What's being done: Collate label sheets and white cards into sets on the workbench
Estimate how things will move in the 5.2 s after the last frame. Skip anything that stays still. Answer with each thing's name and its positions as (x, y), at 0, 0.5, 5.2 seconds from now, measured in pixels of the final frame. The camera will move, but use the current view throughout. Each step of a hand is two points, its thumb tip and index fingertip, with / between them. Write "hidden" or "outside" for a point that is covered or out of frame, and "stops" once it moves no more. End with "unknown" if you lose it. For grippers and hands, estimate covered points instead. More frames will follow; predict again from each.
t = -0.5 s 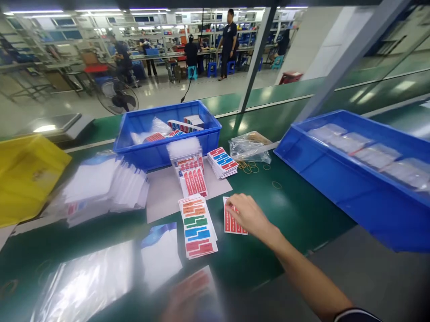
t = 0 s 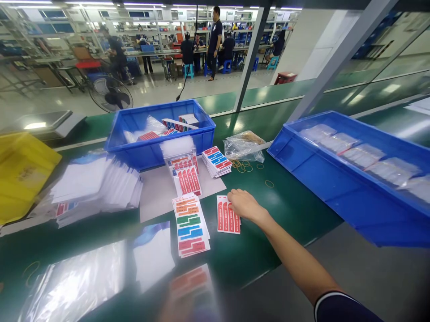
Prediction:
red label sheet: (228, 216) (228, 216) (187, 316)
multicolored label sheet: hidden (157, 298) (182, 277)
right hand: (232, 203)/(231, 203) (232, 203)/(230, 203) (195, 280)/(191, 283)

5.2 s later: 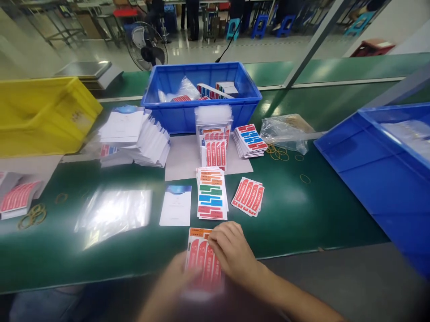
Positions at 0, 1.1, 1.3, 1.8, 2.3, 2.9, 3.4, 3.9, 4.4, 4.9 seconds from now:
red label sheet: (204, 263) (205, 243) (203, 243) (194, 236) (191, 221) (193, 242) (194, 243) (226, 242) (224, 252) (221, 259)
multicolored label sheet: (200, 233) hidden hidden (206, 216) hidden hidden hidden hidden (246, 254) (239, 250)
clear plastic bag: (116, 213) (116, 213) (116, 209) (111, 210) (186, 207) (182, 216) (190, 228) (190, 229) (191, 230) (182, 238)
left hand: (205, 266)/(208, 264) (141, 219)/(135, 214) (127, 215)/(125, 217) (141, 214)/(141, 218) (203, 236)/(201, 237) (183, 233)/(185, 243) (186, 242)/(186, 255) unknown
right hand: (213, 240)/(208, 240) (215, 244)/(207, 241) (212, 242)/(203, 241) (208, 232)/(210, 207) (198, 233)/(192, 238) (197, 238)/(196, 248) (203, 236)/(205, 248) (231, 246)/(221, 235) (229, 249)/(221, 245) (229, 251)/(222, 250)

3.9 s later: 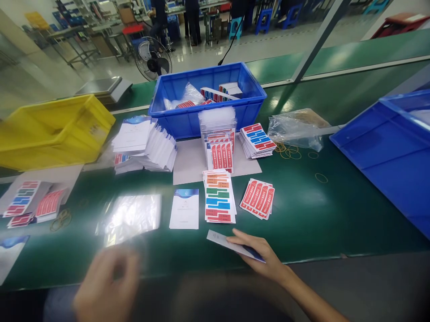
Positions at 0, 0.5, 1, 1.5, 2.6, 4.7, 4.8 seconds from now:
red label sheet: (235, 247) (230, 257) (228, 265) (223, 265) hidden (177, 188) (198, 172)
multicolored label sheet: hidden (257, 260) (250, 255) (226, 240) hidden hidden hidden
clear plastic bag: (197, 233) (197, 234) (189, 242) (186, 250) hidden (179, 187) (198, 168)
bagged label set: (221, 157) (221, 157) (221, 157) (221, 157) (221, 157) (220, 153) (222, 143)
right hand: (240, 251)/(229, 239) (238, 254)/(230, 250) (238, 256)/(231, 255) (230, 243)/(222, 243) (215, 294)/(209, 254) (225, 159)/(227, 162) (226, 152)/(227, 151)

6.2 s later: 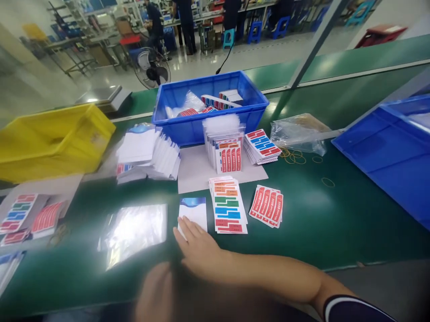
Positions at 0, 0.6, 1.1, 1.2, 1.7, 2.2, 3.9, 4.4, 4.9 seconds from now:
white card with blue top: (193, 214) (190, 226) (174, 269) (174, 269) (194, 268) (196, 266) hidden hidden (219, 258)
multicolored label sheet: (228, 207) (228, 207) (228, 207) (228, 207) (228, 207) (227, 206) hidden hidden (232, 248)
red label sheet: (267, 206) (267, 206) (267, 206) (267, 206) (267, 206) (267, 206) (266, 206) (267, 206) (251, 282)
left hand: (169, 276)/(169, 266) (166, 279)/(167, 267) (169, 277)/(169, 251) (171, 277)/(168, 251) (191, 271)/(188, 252) (197, 267)/(192, 249) unknown
right hand: (183, 256)/(178, 225) (193, 238)/(184, 232) (210, 284)/(201, 261) (220, 258)/(213, 233) (234, 197)/(230, 187) (234, 196)/(231, 192) (274, 198)/(278, 194) (279, 197)/(277, 197) (262, 259)/(267, 265)

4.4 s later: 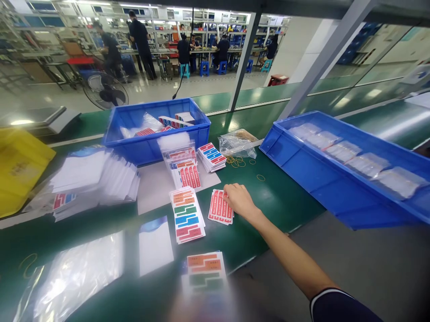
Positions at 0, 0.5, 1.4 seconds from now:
white card with blue top: hidden (176, 266) (188, 271)
red label sheet: (221, 207) (208, 278) (196, 272)
right hand: (227, 197)/(226, 196) (208, 250)/(211, 253) (197, 265)/(195, 271)

